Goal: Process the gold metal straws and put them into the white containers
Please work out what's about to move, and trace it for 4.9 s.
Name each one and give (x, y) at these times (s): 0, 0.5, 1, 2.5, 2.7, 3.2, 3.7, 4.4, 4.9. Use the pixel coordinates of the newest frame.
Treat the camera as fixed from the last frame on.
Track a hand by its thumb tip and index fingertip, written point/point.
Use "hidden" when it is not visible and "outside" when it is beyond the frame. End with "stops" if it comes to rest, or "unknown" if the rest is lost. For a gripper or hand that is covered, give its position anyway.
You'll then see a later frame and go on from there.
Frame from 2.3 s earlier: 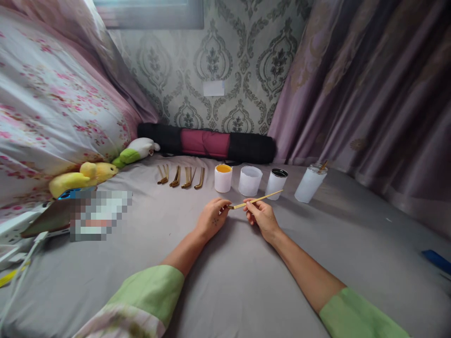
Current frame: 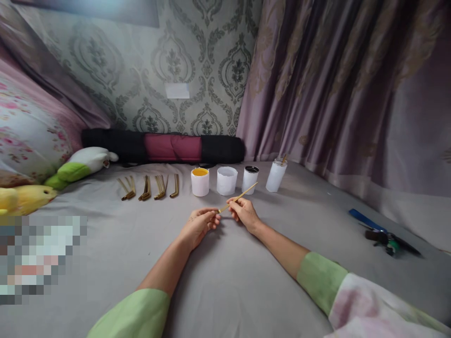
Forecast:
gold metal straw: (237, 198) (236, 200) (236, 204) (234, 203) (235, 203) (246, 199) (270, 184) (303, 157) (309, 149)
right hand: (230, 202)/(227, 202) (233, 200)/(231, 202) (242, 197)/(240, 199) (258, 188)/(256, 190) (258, 188)/(256, 190) (271, 184)/(270, 186) (298, 172)/(297, 174) (339, 145)/(335, 146) (346, 136)/(342, 137)

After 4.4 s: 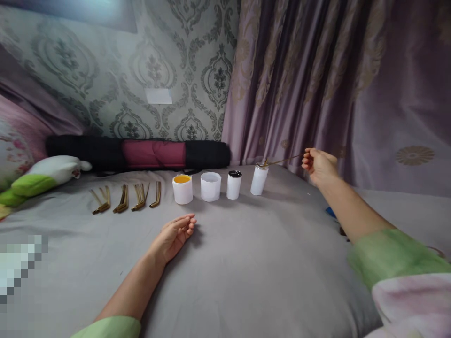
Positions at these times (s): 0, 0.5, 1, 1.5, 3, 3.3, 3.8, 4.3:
gold metal straw: (280, 161) (286, 152) (283, 155) (278, 155) (264, 166) stops
right hand: (311, 149)/(308, 150) (316, 141)/(313, 141) (310, 139)/(305, 140) (300, 138)/(295, 141) (271, 152)/(269, 155) (269, 156)/(267, 159) (266, 160)/(265, 161) (266, 161)/(264, 162)

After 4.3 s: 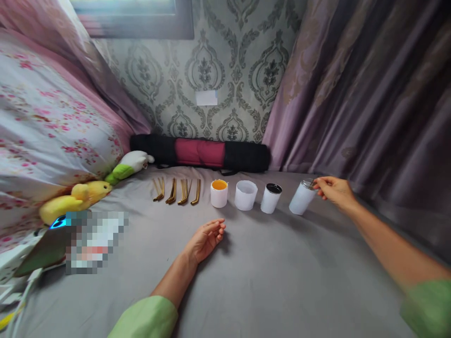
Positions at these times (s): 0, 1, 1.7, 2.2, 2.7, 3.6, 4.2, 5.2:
left hand: (221, 224)/(223, 221) (220, 225)/(223, 220) (220, 224)/(223, 220) (220, 223)/(223, 220) (221, 220)/(222, 218) (197, 203)/(197, 202) stops
right hand: (318, 181)/(314, 183) (326, 179)/(323, 181) (303, 193)/(299, 196) (246, 216)/(242, 221) (240, 221)/(236, 227) (238, 224)/(234, 229) stops

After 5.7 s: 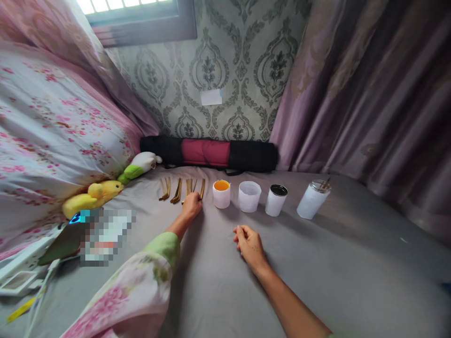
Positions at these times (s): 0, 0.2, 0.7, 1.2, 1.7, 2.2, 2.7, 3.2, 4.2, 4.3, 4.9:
gold metal straw: hidden hidden hidden (203, 189) (202, 188) (203, 188) (204, 190) (205, 191) (206, 193) (207, 193) (214, 190)
left hand: (200, 200)/(201, 199) (199, 201)/(202, 200) (200, 200)/(202, 200) (200, 200)/(202, 200) (201, 198)/(201, 199) (203, 196)/(203, 197) (205, 200)/(205, 200) (208, 205)/(209, 202) (212, 211)/(212, 206) (212, 211)/(212, 206) (218, 216)/(220, 210)

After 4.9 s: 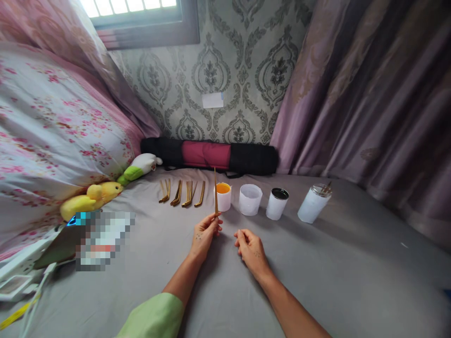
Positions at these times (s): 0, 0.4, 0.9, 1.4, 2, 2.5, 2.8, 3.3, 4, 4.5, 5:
gold metal straw: (216, 192) (223, 193) (231, 196) (242, 206) (251, 220) (251, 225) (252, 226) (253, 226) (255, 225) stops
left hand: (219, 219)/(221, 213) (222, 222)/(226, 216) (226, 225)/(229, 219) (226, 226)/(229, 220) (228, 230)/(233, 224) (229, 232)/(234, 226) (230, 232)/(234, 226) (230, 232)/(234, 225) (233, 233)/(233, 224) (234, 232)/(235, 227) (233, 230)/(236, 229)
right hand: (239, 231)/(234, 237) (239, 230)/(234, 235) (238, 230)/(235, 235) (239, 230)/(237, 229) (241, 230)/(240, 226) (242, 229)/(240, 226) (246, 227)/(242, 226) (245, 228)/(242, 227) stops

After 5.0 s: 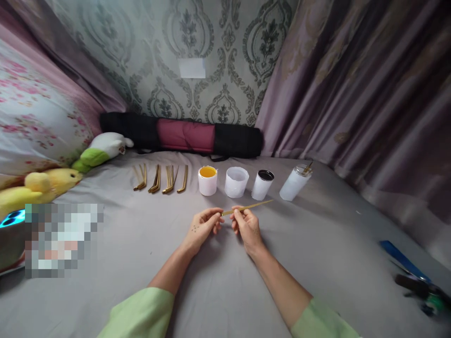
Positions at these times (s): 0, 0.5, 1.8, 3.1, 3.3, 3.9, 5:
gold metal straw: (247, 207) (247, 207) (240, 209) (277, 200) (299, 190) (344, 161) (340, 159)
left hand: (221, 213)/(224, 212) (222, 215)/(226, 212) (220, 215)/(222, 212) (213, 214)/(215, 208) stops
right hand: (237, 209)/(234, 209) (238, 210)/(234, 210) (269, 200)/(263, 201) (316, 190)/(310, 192) (344, 179)/(337, 182) (403, 155)/(395, 156) (385, 144)/(373, 147)

